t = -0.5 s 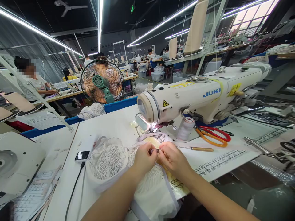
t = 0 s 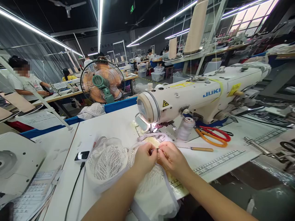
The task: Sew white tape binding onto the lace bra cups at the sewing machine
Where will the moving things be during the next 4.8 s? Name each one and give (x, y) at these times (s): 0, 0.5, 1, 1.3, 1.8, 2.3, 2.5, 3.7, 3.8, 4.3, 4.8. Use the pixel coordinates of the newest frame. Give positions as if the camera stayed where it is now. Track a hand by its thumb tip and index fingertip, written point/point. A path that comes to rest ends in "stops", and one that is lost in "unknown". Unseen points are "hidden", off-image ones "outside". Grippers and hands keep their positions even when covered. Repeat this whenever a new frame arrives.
left hand: (154, 152)/(155, 155) (154, 152)/(155, 155) (154, 151)/(155, 155) (155, 151)/(155, 154) (155, 150)/(156, 153) (155, 150)/(154, 149) (158, 150)/(155, 152) (157, 149)/(154, 151) (157, 149)/(153, 149) (157, 148)/(157, 146) (158, 149)/(155, 146)
right hand: (161, 150)/(161, 156) (161, 150)/(163, 158) (161, 149)/(162, 157) (161, 150)/(163, 158) (164, 146)/(165, 154) (164, 146)/(167, 155) (164, 147)/(166, 155) (164, 148)/(164, 154) (164, 147)/(165, 154) (165, 154)/(158, 151) (162, 152)/(159, 153)

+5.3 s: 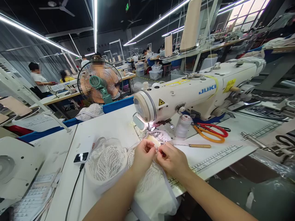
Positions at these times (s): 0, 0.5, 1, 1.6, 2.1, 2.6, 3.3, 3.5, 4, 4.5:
left hand: (155, 150)/(153, 146) (154, 147)/(152, 146) (153, 147)/(157, 145) (156, 151)/(157, 155) (156, 152)/(157, 154) (157, 150)/(157, 152) (156, 151)/(156, 149) (159, 150)/(157, 151) (158, 150)/(152, 145) (158, 152)/(156, 145)
right hand: (160, 152)/(161, 156) (161, 147)/(161, 147) (160, 150)/(161, 153) (160, 151)/(160, 153) (160, 150)/(161, 154) (160, 149)/(160, 153) (162, 149)/(161, 152) (162, 148)/(161, 151) (161, 147)/(160, 150) (161, 147)/(161, 154)

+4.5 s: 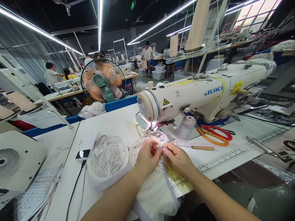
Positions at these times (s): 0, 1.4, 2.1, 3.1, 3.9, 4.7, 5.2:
left hand: (160, 151)/(158, 145) (156, 148)/(158, 150) (156, 148)/(159, 149) (160, 149)/(158, 152) (161, 151)/(154, 155) (158, 148)/(156, 151) (158, 150)/(159, 144)

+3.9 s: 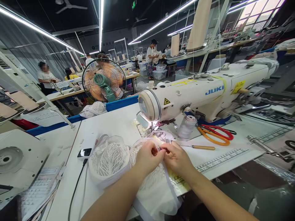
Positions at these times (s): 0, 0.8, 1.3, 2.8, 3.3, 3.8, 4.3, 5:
left hand: (162, 150)/(154, 154) (158, 147)/(157, 150) (159, 149)/(160, 143) (158, 151)/(160, 152) (158, 152)/(163, 149) (157, 151)/(157, 153) stops

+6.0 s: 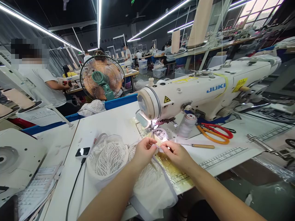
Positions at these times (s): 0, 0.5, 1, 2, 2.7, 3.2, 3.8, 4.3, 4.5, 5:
left hand: (156, 147)/(156, 144) (156, 149)/(159, 149) (155, 150)/(157, 152) (157, 148)/(158, 146) (156, 147)/(158, 144) (157, 149)/(156, 142) (158, 148)/(158, 143) (160, 147)/(158, 148) stops
right hand: (162, 146)/(161, 151) (162, 145)/(159, 148) (160, 147)/(156, 150) (163, 144)/(160, 146) (170, 142)/(168, 143) (165, 146)/(163, 148) (164, 147)/(165, 150) (161, 148)/(159, 146) (162, 147)/(159, 149) (161, 148)/(163, 151)

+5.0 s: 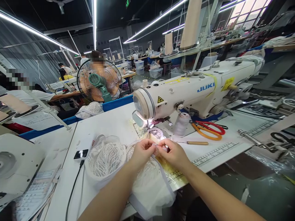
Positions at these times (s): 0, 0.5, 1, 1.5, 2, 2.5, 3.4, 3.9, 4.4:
white lace bra: (129, 169) (129, 169) (129, 169) (131, 175) (131, 175) (131, 175) (131, 175) (131, 175) (136, 164)
white tape strip: (157, 134) (160, 136) (194, 159) (203, 191) outside outside outside outside outside
small dark razor blade: (167, 148) (170, 146) (220, 161) (239, 182) (263, 209) (228, 191) (193, 173) stops
left hand: (157, 147)/(156, 146) (153, 144)/(154, 145) (167, 167)/(169, 173) unknown
right hand: (158, 147)/(160, 150) (168, 137)/(164, 142) (214, 176)/(209, 177) unknown

